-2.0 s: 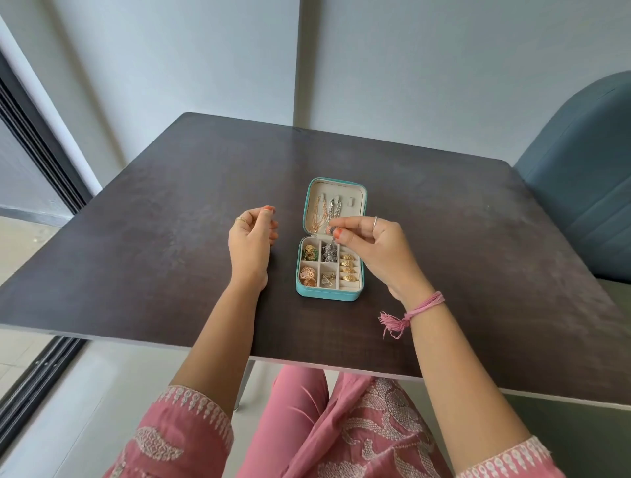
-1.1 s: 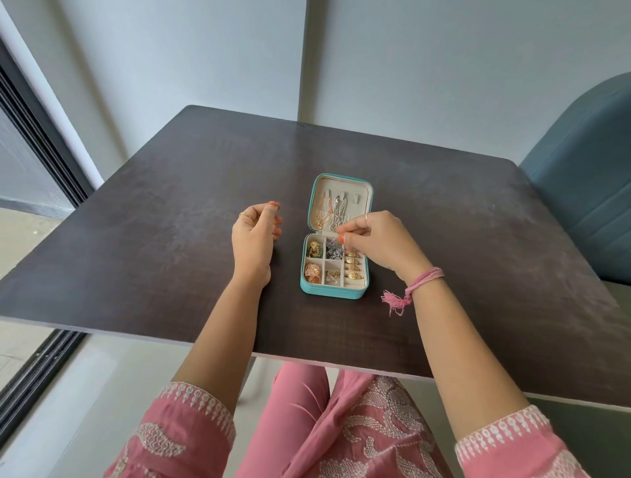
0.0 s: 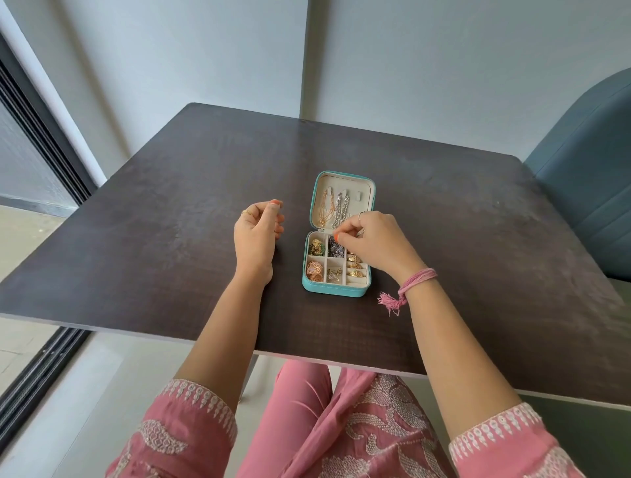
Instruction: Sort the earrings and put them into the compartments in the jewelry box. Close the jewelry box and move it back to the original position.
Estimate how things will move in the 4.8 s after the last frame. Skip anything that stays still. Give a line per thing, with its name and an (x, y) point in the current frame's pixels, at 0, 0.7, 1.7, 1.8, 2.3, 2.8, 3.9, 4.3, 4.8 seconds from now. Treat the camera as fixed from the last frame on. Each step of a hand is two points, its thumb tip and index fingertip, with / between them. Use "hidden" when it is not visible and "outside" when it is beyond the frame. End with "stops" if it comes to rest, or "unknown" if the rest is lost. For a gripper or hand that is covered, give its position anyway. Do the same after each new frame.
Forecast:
turquoise jewelry box: (338, 249) (338, 249) (351, 246) (359, 249) (371, 252) (369, 263) stops
left hand: (272, 203)/(279, 205) (272, 204)/(279, 205) (299, 201)/(318, 199) (306, 203)/(327, 200) (319, 207)/(339, 202) (349, 223)/(349, 209) (329, 236)/(360, 229) (334, 237)/(357, 238) (343, 237)/(352, 242)
right hand: (337, 233)/(332, 231) (341, 231)/(334, 232) (405, 205)/(374, 199) (416, 206)/(383, 201) (426, 211)/(395, 206) (407, 213)/(391, 213) (367, 291)/(386, 230) stops

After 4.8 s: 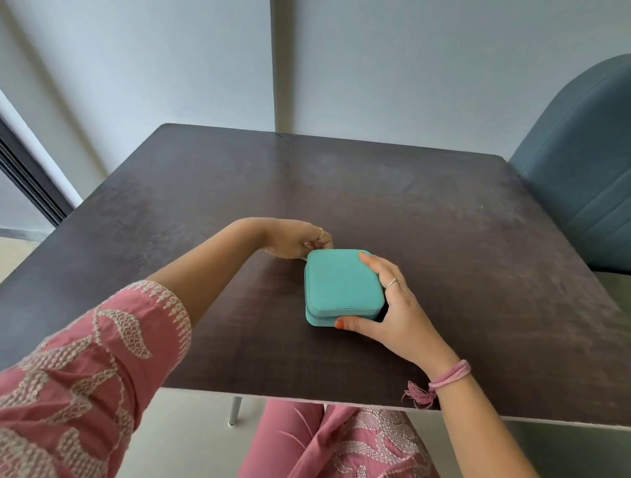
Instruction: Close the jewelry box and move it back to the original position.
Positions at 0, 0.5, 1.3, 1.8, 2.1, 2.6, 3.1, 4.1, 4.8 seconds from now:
turquoise jewelry box: (343, 286) (343, 285) (341, 286) (341, 286) (341, 286) (342, 283) (343, 284) (341, 281) (325, 273)
left hand: (318, 258)/(328, 262) (300, 255)/(308, 259) (317, 339)/(306, 330) (283, 306)/(331, 266) (285, 301)/(331, 279) (293, 304)/(333, 275) (322, 323)/(333, 272) (320, 317)/(333, 272) (302, 273)/(288, 249)
right hand: (337, 321)/(359, 253) (336, 321)/(360, 253) (334, 321)/(360, 251) (297, 329)/(311, 334) (296, 318)/(308, 333) (306, 319)/(321, 330) (366, 325)/(366, 334) (366, 242)/(356, 243) (355, 264)/(343, 254)

